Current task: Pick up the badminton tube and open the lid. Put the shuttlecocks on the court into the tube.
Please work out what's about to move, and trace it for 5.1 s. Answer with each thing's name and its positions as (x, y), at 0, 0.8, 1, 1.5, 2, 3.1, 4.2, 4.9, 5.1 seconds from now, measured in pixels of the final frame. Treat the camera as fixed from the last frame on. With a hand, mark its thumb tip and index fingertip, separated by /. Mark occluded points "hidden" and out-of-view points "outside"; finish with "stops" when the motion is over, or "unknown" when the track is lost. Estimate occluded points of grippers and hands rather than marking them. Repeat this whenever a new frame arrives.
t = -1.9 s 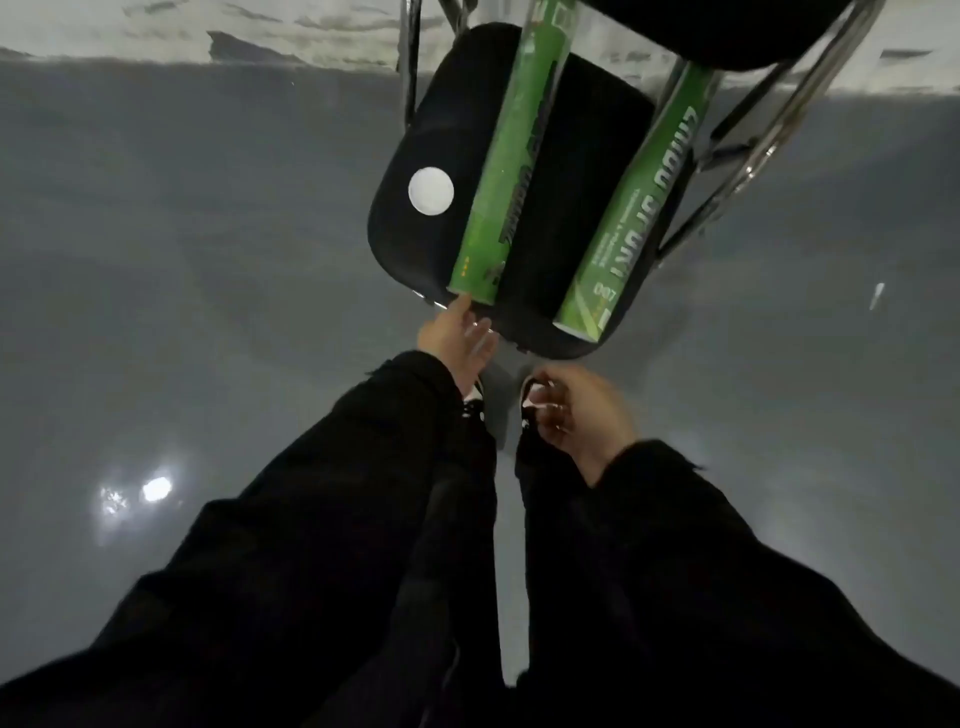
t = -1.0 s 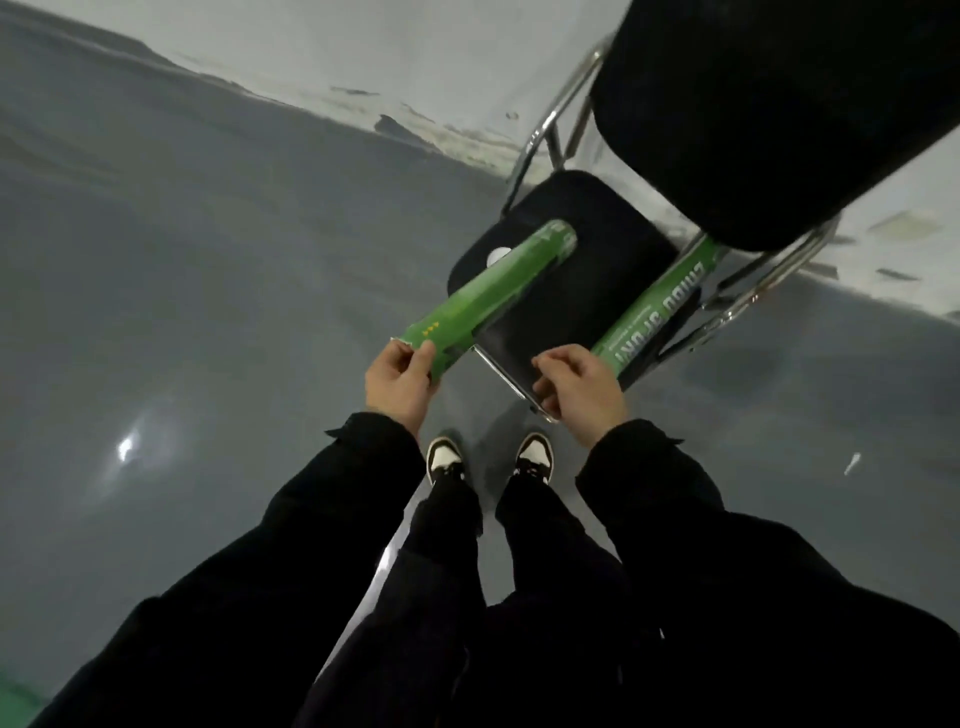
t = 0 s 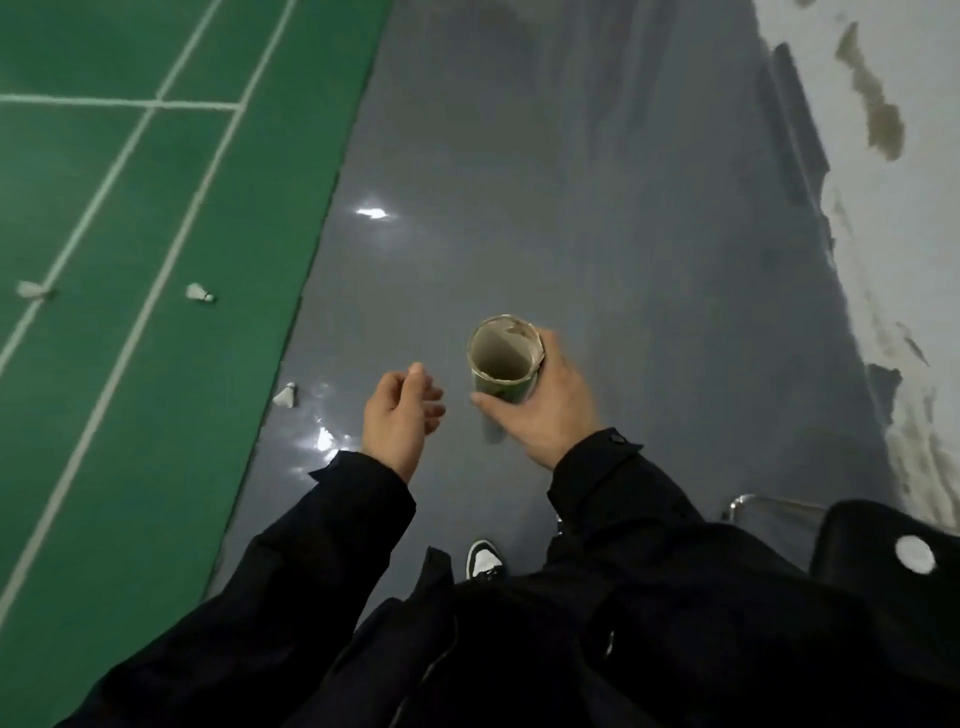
green and black shuttlecock tube: (506, 360) outside outside (51, 366) (165, 386) (77, 314) (56, 265) (67, 265) (12, 230)
white shuttlecock: (199, 293) (199, 293) (199, 293) (199, 293) (199, 293) (199, 293) (199, 293) (159, 262) (84, 213)
left hand: (415, 366)/(431, 386) outside/(32, 338) outside (72, 362)/(109, 363) (194, 389)/(210, 397) (103, 309)/(144, 326) (97, 265)/(110, 280) (98, 266)/(113, 277) (47, 230)/(72, 242)
right hand: (470, 397)/(511, 337) outside outside (130, 377)/(137, 362) (254, 407)/(257, 402) (117, 324)/(123, 333) (138, 257)/(137, 260) (150, 254)/(153, 255) (79, 206)/(72, 200)

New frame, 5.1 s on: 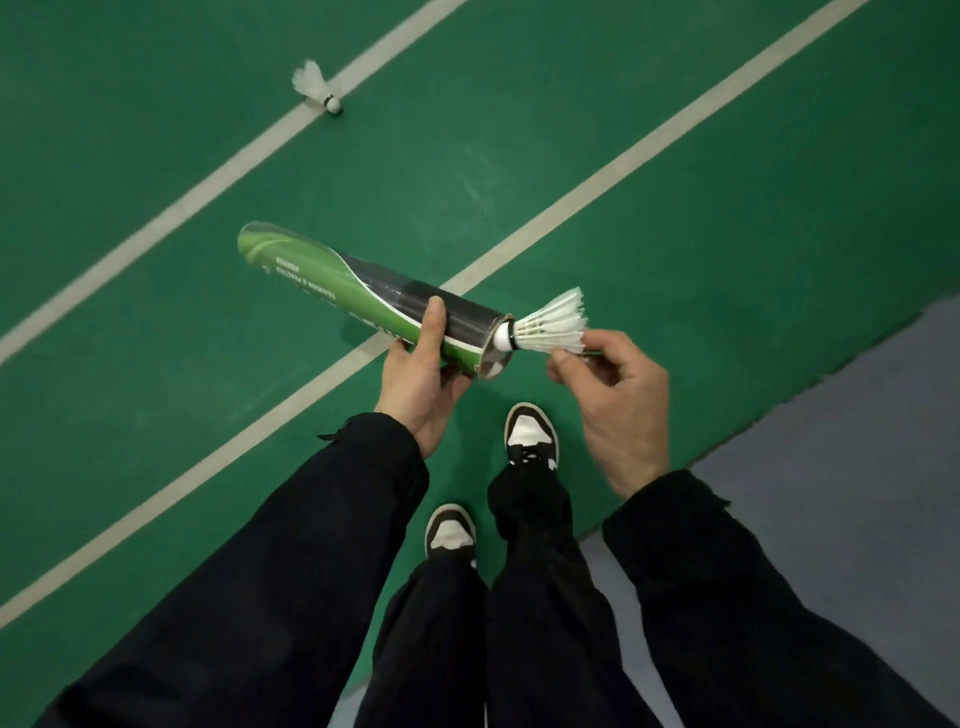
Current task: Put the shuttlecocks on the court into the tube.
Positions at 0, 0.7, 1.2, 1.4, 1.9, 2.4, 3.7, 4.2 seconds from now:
green and black shuttlecock tube: (375, 299) hidden outside outside outside (139, 5) hidden hidden

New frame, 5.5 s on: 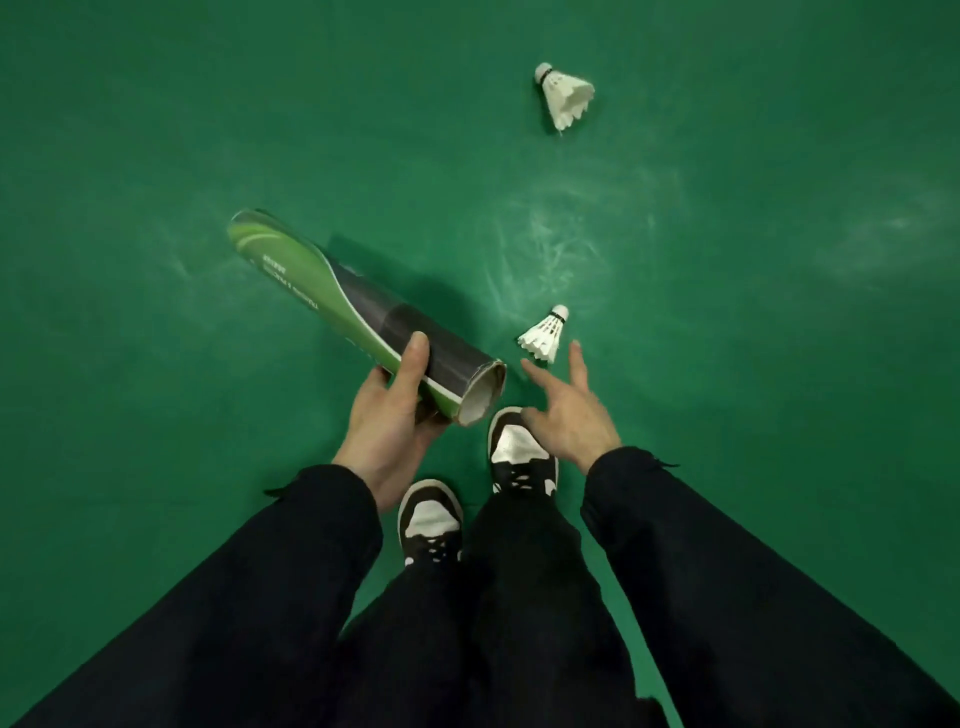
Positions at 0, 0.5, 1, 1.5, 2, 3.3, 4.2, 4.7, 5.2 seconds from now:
green and black shuttlecock tube: (367, 317) (309, 312) hidden hidden outside hidden hidden hidden hidden
white shuttlecock: (545, 335) (578, 332) hidden hidden hidden hidden hidden hidden hidden
left hand: (424, 344)/(435, 356) (368, 319)/(398, 343) unknown
right hand: (529, 409)/(526, 358) (591, 355)/(591, 328) unknown

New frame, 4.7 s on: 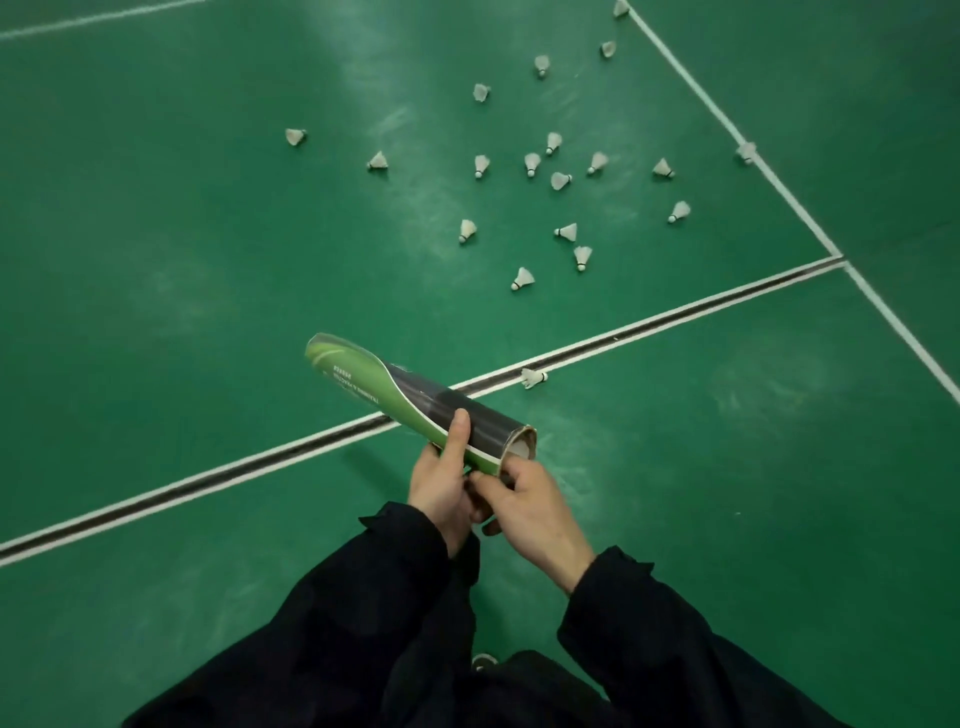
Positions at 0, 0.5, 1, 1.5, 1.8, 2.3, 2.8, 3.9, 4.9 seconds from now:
green and black shuttlecock tube: (420, 404) (462, 278) (477, 317) (471, 293) (509, 218) (494, 148) (476, 188) (511, 174) (532, 189)
white shuttlecock: (533, 377) (533, 377) (533, 377) (538, 320) (553, 247) hidden hidden hidden hidden
white shuttlecock: (522, 278) (522, 278) (522, 278) (522, 278) (522, 278) (522, 278) (522, 278) (544, 190) hidden
left hand: (473, 411)/(484, 438) (499, 287)/(496, 312) (497, 326)/(495, 339) (495, 291)/(496, 313) (534, 215)/(536, 243) (518, 151)/(520, 174) (499, 190)/(501, 209) (526, 177)/(529, 190) (550, 195)/(546, 208)
right hand: (471, 476)/(468, 485) (542, 326)/(536, 322) (521, 377)/(522, 371) (543, 319)/(544, 304) (551, 238)/(558, 237) (521, 162)/(520, 165) (539, 199)/(535, 199) (538, 199)/(537, 194) (560, 211)/(558, 213)

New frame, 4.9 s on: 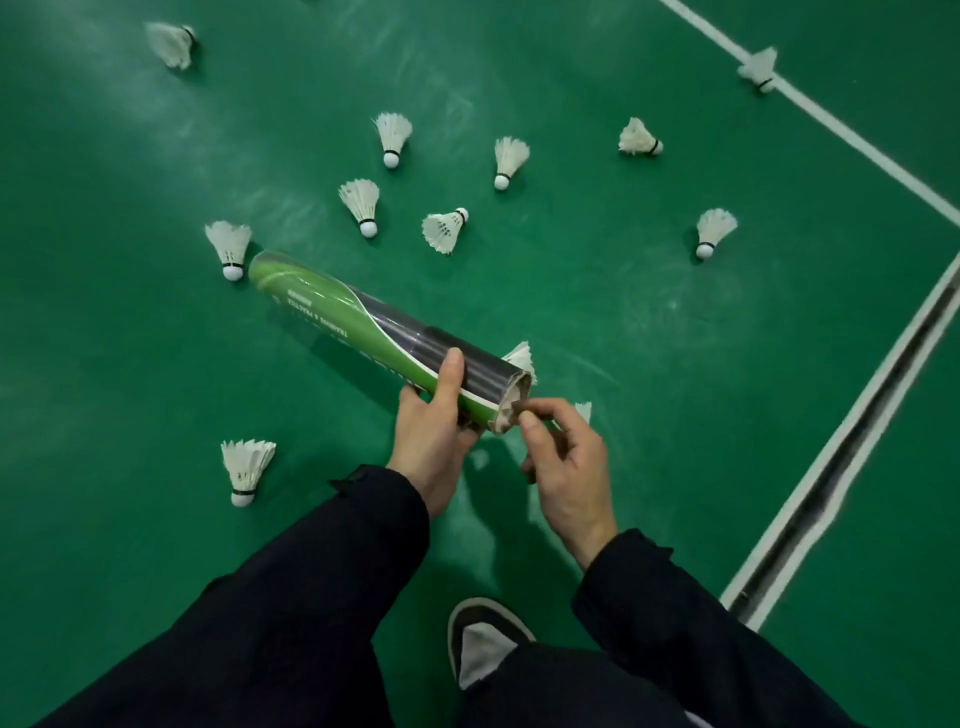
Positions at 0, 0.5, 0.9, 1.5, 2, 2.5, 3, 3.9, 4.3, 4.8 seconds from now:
green and black shuttlecock tube: (391, 339) (421, 357) (422, 359) (374, 360) (331, 372) (313, 371) (310, 376) (303, 385) (296, 393) (201, 396)
white shuttlecock: (519, 359) (519, 359) (519, 359) (519, 359) (519, 359) (485, 436) (457, 428) hidden hidden hidden
left hand: (459, 352)/(456, 372) (476, 370)/(481, 388) (476, 368)/(484, 390) (435, 366)/(442, 396) (382, 375)/(405, 387) (376, 366)/(399, 383) (375, 367)/(391, 388) (359, 379)/(384, 400) (355, 384)/(387, 401) (247, 368)/(294, 380)
right hand: (520, 412)/(511, 409) (584, 421)/(589, 411) (496, 469)/(476, 447) (457, 438)/(441, 441) (512, 387)/(499, 346) (468, 455)/(490, 426) (447, 449)/(444, 392) (396, 472)/(409, 481) (396, 466)/(393, 469) (354, 476)/(338, 437)

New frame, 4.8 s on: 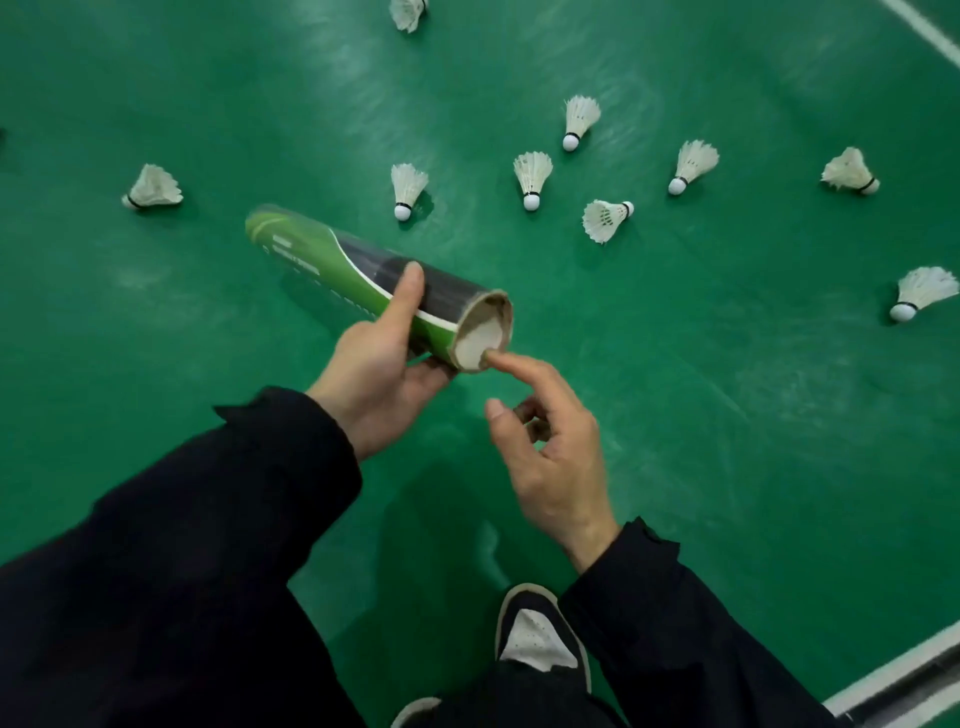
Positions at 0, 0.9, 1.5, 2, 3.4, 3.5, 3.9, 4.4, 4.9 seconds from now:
green and black shuttlecock tube: (379, 287) (162, 446) (229, 404) (218, 397) (360, 377) (387, 371) (533, 312) (655, 269) (663, 268)
white shuttlecock: (358, 391) (328, 405) hidden hidden hidden hidden hidden hidden hidden
left hand: (426, 272)/(454, 300) (208, 411)/(253, 424) (256, 392)/(309, 404) (256, 393)/(303, 399) (96, 338)/(111, 361) (149, 329)/(192, 337) (296, 216)/(339, 228) (464, 177)/(487, 199) (477, 166)/(497, 192)
right hand: (493, 400)/(490, 357) (352, 429)/(345, 419) (295, 473)/(304, 471) (291, 462)/(296, 447) (488, 390)/(464, 397) (500, 381)/(491, 396) (692, 331)/(657, 344) (801, 297)/(783, 306) (802, 300)/(770, 314)

